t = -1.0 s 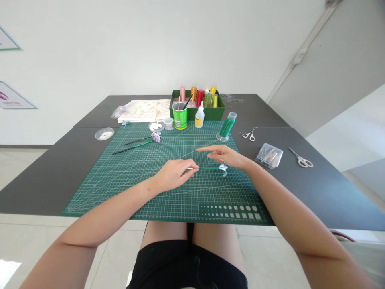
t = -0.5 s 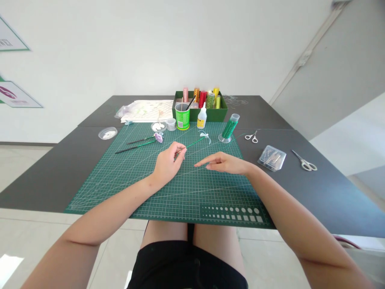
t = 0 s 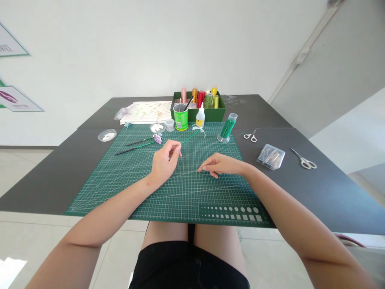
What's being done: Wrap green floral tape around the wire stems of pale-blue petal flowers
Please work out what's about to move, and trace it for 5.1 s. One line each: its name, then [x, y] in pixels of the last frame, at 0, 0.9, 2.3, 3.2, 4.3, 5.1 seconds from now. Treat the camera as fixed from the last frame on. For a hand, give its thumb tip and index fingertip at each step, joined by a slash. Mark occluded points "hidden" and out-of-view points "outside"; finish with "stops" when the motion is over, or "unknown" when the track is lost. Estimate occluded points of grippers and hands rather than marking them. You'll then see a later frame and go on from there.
pale-blue petal flower on green wire stem: [191, 136] [212, 173] [194, 141] [146, 120] [143, 117] [200, 151]
left hand: [180, 148]/[181, 148] [197, 175]/[197, 177] [185, 151]/[184, 154] [149, 128]/[149, 129] [147, 125]/[146, 127] [194, 161]/[192, 164]
right hand: [201, 170]/[197, 174] [208, 159]/[201, 159] [210, 142]/[192, 156] [251, 120]/[246, 127] [315, 133]/[306, 131] [193, 161]/[185, 156]

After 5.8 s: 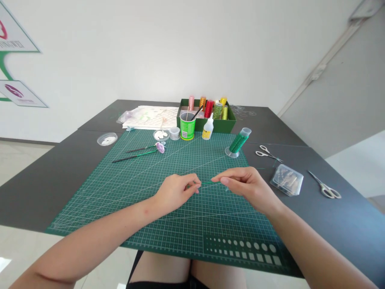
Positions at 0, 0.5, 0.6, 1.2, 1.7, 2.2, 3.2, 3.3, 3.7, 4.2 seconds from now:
pale-blue petal flower on green wire stem: [212, 184] [224, 203] [224, 200] [209, 169] [205, 165] [201, 157] [206, 169] [208, 171] [210, 176] [198, 153]
left hand: [198, 185]/[199, 189] [206, 201]/[204, 205] [205, 200]/[202, 204] [194, 177]/[196, 174] [190, 170]/[192, 170] [189, 166]/[189, 168] [193, 175]/[194, 177] [193, 176]/[195, 178] [194, 179]/[197, 180] [190, 163]/[190, 166]
right hand: [218, 178]/[209, 183] [214, 172]/[202, 169] [214, 172]/[202, 169] [207, 191]/[196, 185] [214, 182]/[208, 159] [222, 163]/[218, 166] [235, 153]/[228, 169] [236, 152]/[225, 166] [231, 153]/[223, 169] [239, 145]/[239, 163]

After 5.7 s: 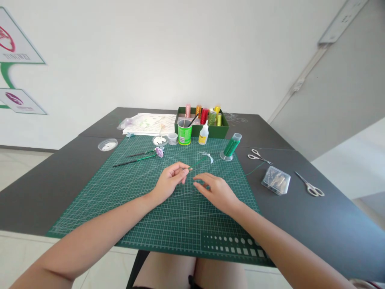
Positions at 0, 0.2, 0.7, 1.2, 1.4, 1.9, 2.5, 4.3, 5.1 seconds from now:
pale-blue petal flower on green wire stem: [198, 162] [189, 153] [167, 135] [203, 168] [203, 166] [201, 168] [214, 198] [193, 156] [194, 157]
left hand: [190, 170]/[191, 172] [182, 161]/[182, 163] [166, 147]/[166, 147] [193, 175]/[195, 177] [193, 176]/[195, 176] [190, 175]/[190, 176] [199, 197]/[201, 202] [182, 166]/[183, 169] [183, 168]/[184, 168]
right hand: [194, 185]/[193, 184] [208, 178]/[222, 191] [259, 145]/[265, 156] [190, 191]/[187, 168] [192, 190]/[190, 172] [196, 191]/[191, 194] [213, 173]/[205, 175] unknown

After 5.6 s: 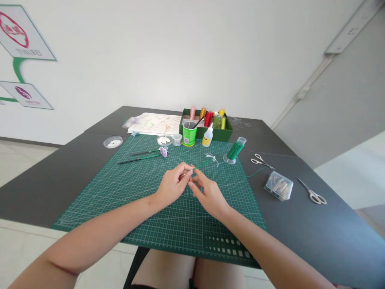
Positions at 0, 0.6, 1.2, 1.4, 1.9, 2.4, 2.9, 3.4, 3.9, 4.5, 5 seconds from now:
pale-blue petal flower on green wire stem: [202, 163] [205, 176] [215, 192] [216, 193] [206, 168] [198, 161] [160, 133] [143, 127] [135, 126] [130, 126] [134, 126]
left hand: [192, 173]/[193, 174] [194, 180]/[194, 184] [200, 192]/[200, 197] [201, 192]/[199, 195] [192, 173]/[191, 175] [188, 169]/[189, 168] [158, 141]/[158, 141] [143, 135]/[143, 136] [135, 134]/[136, 134] [131, 134]/[132, 135] [134, 134]/[135, 134]
right hand: [189, 183]/[186, 169] [205, 172]/[201, 179] [209, 167]/[203, 168] [207, 168]/[202, 169] [200, 180]/[197, 182] [199, 187]/[198, 191] [239, 154]/[236, 157] [274, 151]/[276, 155] [297, 154]/[301, 157] [302, 153]/[307, 157] [284, 162]/[278, 161]

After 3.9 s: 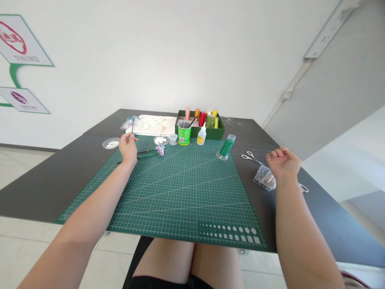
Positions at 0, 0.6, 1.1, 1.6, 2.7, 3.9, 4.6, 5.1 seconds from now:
pale-blue petal flower on green wire stem: [132, 127] [128, 127] [132, 127] [136, 127] [141, 127] stops
small white-handled scissors: [251, 157] [251, 157] [251, 157] [249, 159] [266, 147] [252, 157] [243, 162] [241, 161]
left hand: [133, 135]/[133, 135] [129, 135]/[130, 135] [132, 135]/[132, 135] [135, 135]/[136, 136] [138, 136]/[139, 135] stops
right hand: [281, 148]/[283, 151] [284, 147]/[288, 151] [271, 156]/[266, 156] [250, 161]/[249, 154] [269, 146]/[273, 147] [243, 152]/[244, 156] [242, 164]/[241, 162] [243, 167]/[243, 165]

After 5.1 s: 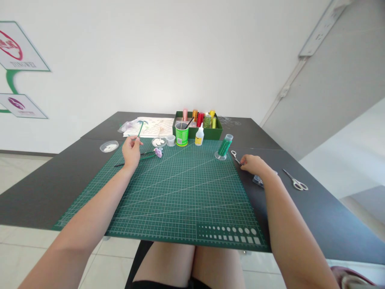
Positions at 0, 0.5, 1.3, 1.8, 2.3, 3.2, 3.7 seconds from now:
small white-handled scissors: [239, 161] [245, 152] [251, 154] [252, 154] [251, 153] stops
right hand: [242, 167]/[242, 164] [250, 151]/[246, 154] [247, 151]/[248, 153] [247, 144]/[246, 143] unknown

